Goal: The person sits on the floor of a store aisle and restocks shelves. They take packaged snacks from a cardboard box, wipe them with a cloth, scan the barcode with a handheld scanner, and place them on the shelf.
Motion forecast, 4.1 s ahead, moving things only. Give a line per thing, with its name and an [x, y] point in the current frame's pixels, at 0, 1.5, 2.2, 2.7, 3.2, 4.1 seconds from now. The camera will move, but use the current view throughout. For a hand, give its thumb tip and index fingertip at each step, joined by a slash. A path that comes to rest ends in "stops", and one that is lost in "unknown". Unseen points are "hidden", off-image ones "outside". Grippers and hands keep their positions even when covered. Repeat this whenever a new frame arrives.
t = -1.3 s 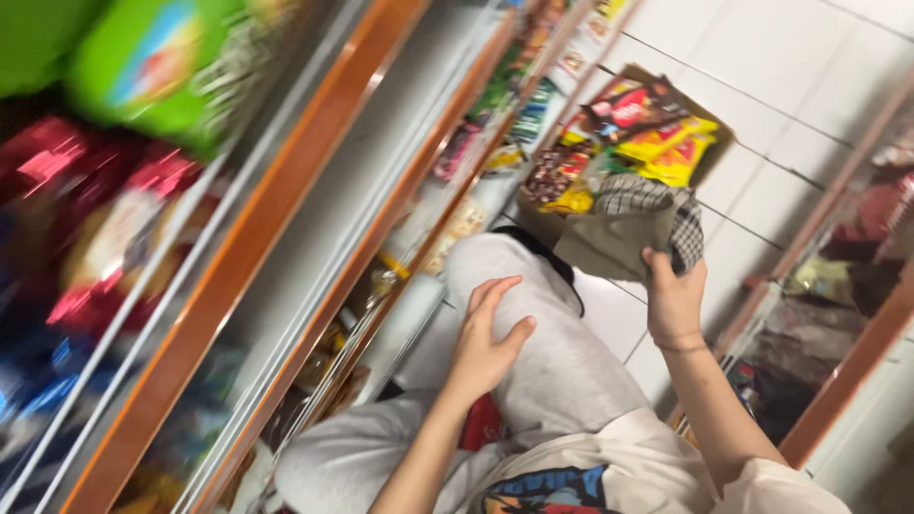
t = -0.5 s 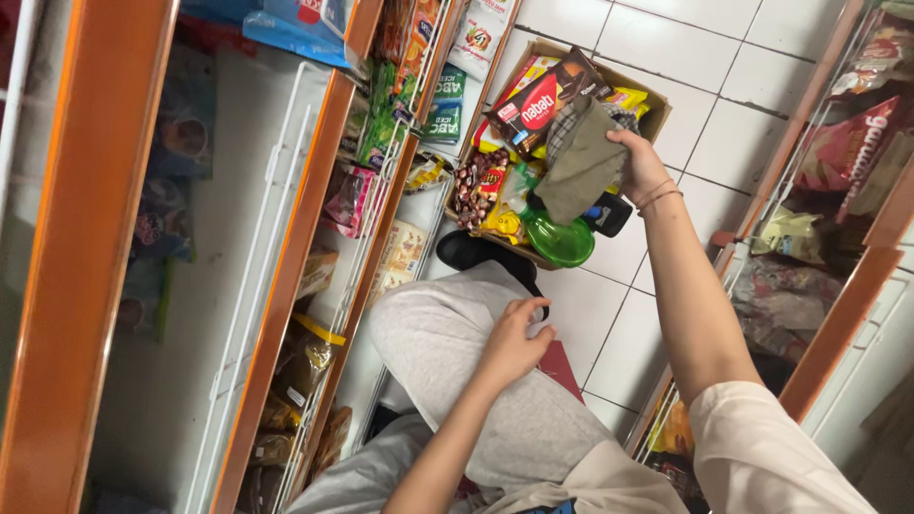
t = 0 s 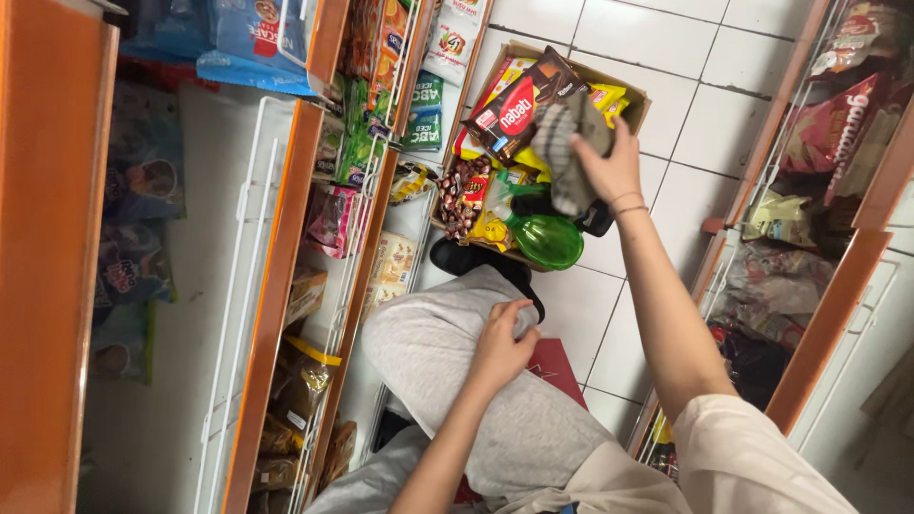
olive green cloth: [583, 154] [573, 136] [575, 135] hidden hidden hidden
checkered cloth: [553, 143] [549, 164] hidden hidden hidden hidden
left hand: [536, 329]/[529, 301] [510, 319]/[505, 294] [468, 322]/[463, 295] [418, 305]/[414, 278] [439, 282]/[435, 258] [603, 279]/[603, 247]
right hand: [575, 140]/[616, 112] [582, 170]/[601, 134] [553, 179]/[586, 144] [597, 193]/[634, 171] [625, 216]/[650, 198] [809, 353]/[851, 331]

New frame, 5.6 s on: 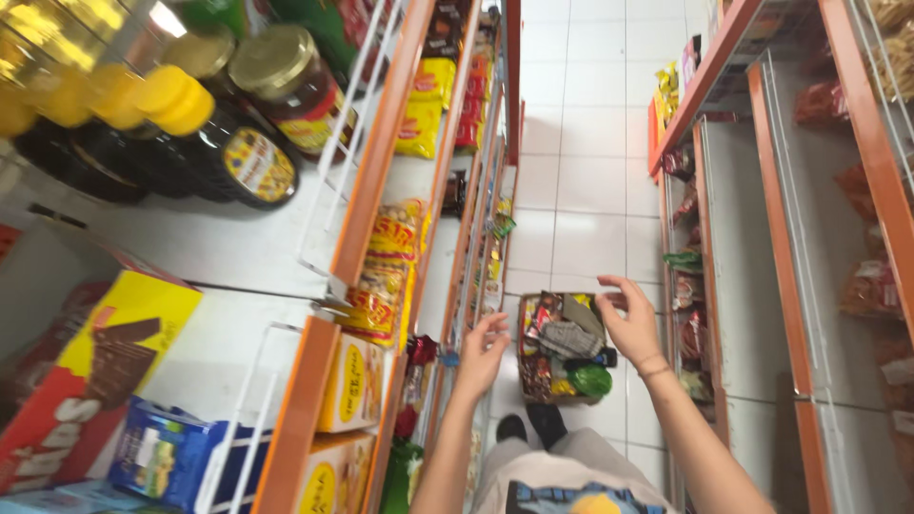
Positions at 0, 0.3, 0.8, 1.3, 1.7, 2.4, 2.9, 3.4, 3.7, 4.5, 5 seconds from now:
left hand: [508, 337]/[505, 315] [502, 299]/[501, 280] [488, 290]/[488, 272] [480, 301]/[479, 281] [444, 317]/[436, 298] [422, 409]/[405, 398] [402, 437]/[383, 426] [388, 462]/[373, 451] [445, 417]/[437, 414] [475, 354]/[474, 358] [478, 353]/[475, 352]
right hand: [600, 296]/[601, 279] [583, 294]/[584, 276] [566, 287]/[568, 269] [540, 271]/[538, 254] [512, 254]/[502, 235] [452, 271]/[435, 262] [439, 304]/[422, 294] [462, 262]/[445, 256] [483, 237]/[473, 233] [504, 253]/[502, 243] [504, 255]/[503, 253]

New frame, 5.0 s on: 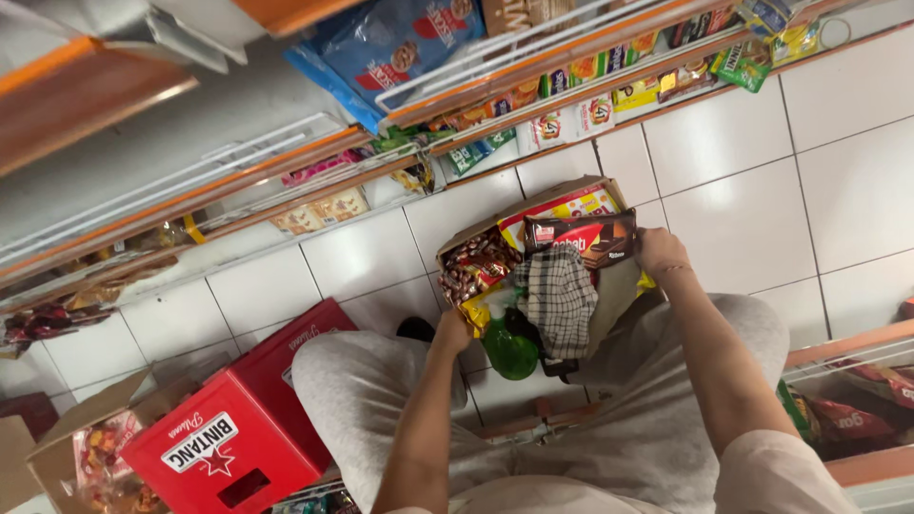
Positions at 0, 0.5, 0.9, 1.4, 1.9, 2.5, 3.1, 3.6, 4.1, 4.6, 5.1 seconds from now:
cardboard box of assorted snacks: [546, 274] [544, 286] [509, 326] outside outside outside outside outside [138, 511] [174, 463] [189, 442]
left hand: [475, 320]/[474, 314] [463, 324]/[466, 319] [421, 355]/[422, 351] outside/[282, 511] outside outside outside outside outside outside outside/[152, 497]
right hand: [637, 244]/[637, 240] [642, 256]/[645, 256] [646, 269]/[656, 271] [612, 347]/[628, 355] [353, 420]/[373, 420] [235, 420]/[257, 425] [227, 423]/[254, 427] [263, 421]/[296, 402] [280, 401]/[310, 385] [294, 376]/[333, 363] [303, 383]/[345, 372]

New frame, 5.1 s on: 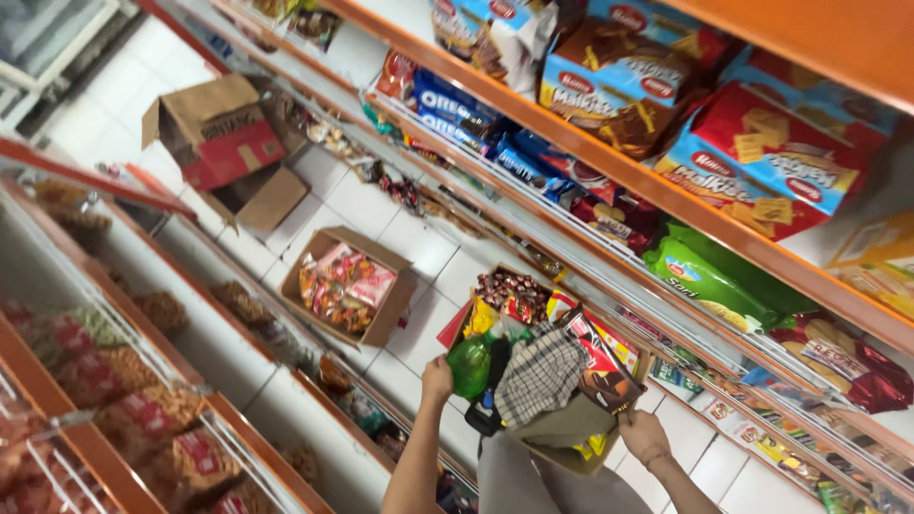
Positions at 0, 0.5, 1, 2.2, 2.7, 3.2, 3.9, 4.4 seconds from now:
olive green cloth: [568, 423] [568, 423] [568, 423] [568, 423] [568, 423] [531, 408] [664, 408] outside
cardboard box of assorted snacks: [546, 368] [548, 364] [544, 361] [506, 347] [502, 338] stops
brown Nabati wafer pack: [600, 363] [600, 363] [600, 363] [600, 363] [551, 325] [586, 332] [742, 494] outside
left hand: [441, 349]/[447, 346] [447, 326]/[450, 327] [461, 314]/[451, 310] [428, 288]/[426, 289] [506, 410]/[531, 388] [509, 429]/[515, 381] outside/[713, 495] outside
right hand: [614, 407]/[622, 420] [607, 405]/[614, 419] [603, 414]/[611, 431] [586, 397]/[597, 413] [549, 357]/[571, 329] [581, 354]/[605, 338] [685, 501]/[682, 455] outside

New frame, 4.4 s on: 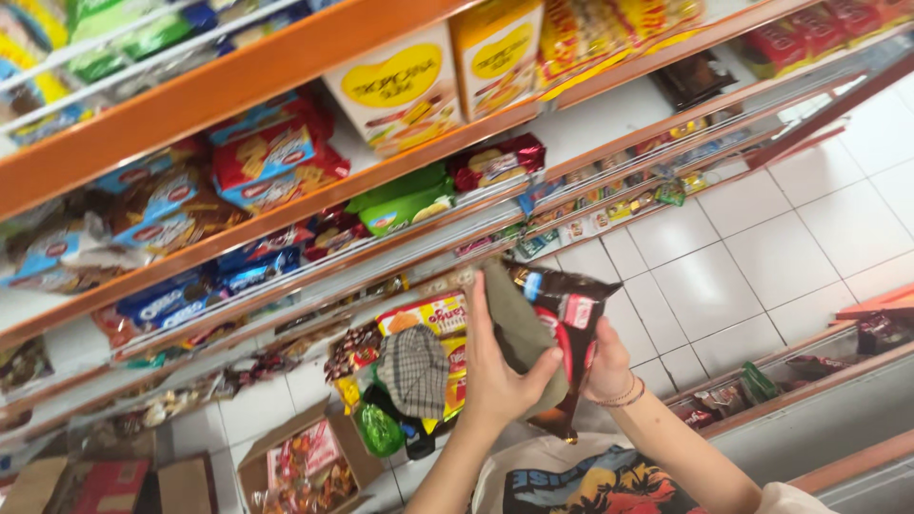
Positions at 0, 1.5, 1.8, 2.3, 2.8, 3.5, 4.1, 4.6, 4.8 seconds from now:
olive green cloth: [521, 328] [564, 323] [615, 307] [489, 286] [439, 344] [457, 339] stops
checkered cloth: [414, 371] [414, 371] [414, 371] [414, 371] [414, 371] [420, 390] [351, 356] [384, 415] [381, 419]
brown Nabati wafer pack: [567, 336] [661, 203] [609, 240] [518, 356] [441, 356] [359, 351] [348, 411] [326, 347] [303, 363]
left hand: [551, 348]/[482, 281] [666, 309]/[588, 293] [705, 337]/[686, 293] [510, 330]/[469, 300] [412, 357]/[393, 339] [421, 454]/[392, 402] [351, 397]/[317, 368] [357, 428]/[340, 401] [347, 474]/[322, 401]
right hand: [605, 313]/[551, 301] [644, 179]/[606, 168] [606, 193]/[560, 216] [529, 290]/[504, 310] [494, 298]/[478, 308] [445, 326]/[417, 339] [427, 350]/[405, 365] [442, 308]/[414, 292] [414, 331]/[390, 319]

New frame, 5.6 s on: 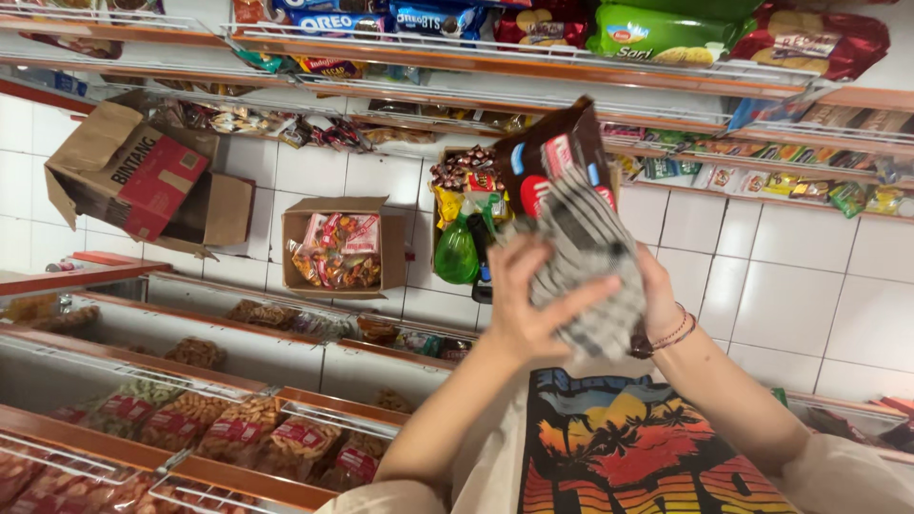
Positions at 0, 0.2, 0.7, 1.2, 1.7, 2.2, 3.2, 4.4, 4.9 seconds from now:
checkered cloth: [583, 264] [515, 165] [535, 203] [563, 222] [563, 222] [563, 222] [563, 222] [563, 222] hidden
brown Nabati wafer pack: [568, 200] [583, 263] [616, 248] [623, 251] [657, 259] [743, 268] outside outside outside
black handheld barcode scanner: [481, 260] [481, 260] [481, 260] [481, 260] [483, 283] [602, 281] outside outside outside
left hand: [610, 346]/[603, 276] [552, 212]/[526, 175] [559, 219]/[531, 185] [468, 254]/[479, 240] [465, 275]/[466, 272] [573, 334]/[571, 280] outside outside outside
right hand: [626, 237]/[580, 233] [613, 262]/[570, 260] [657, 255]/[607, 238] [664, 258]/[616, 240] [712, 257]/[631, 238] [770, 284]/[739, 230] outside outside outside

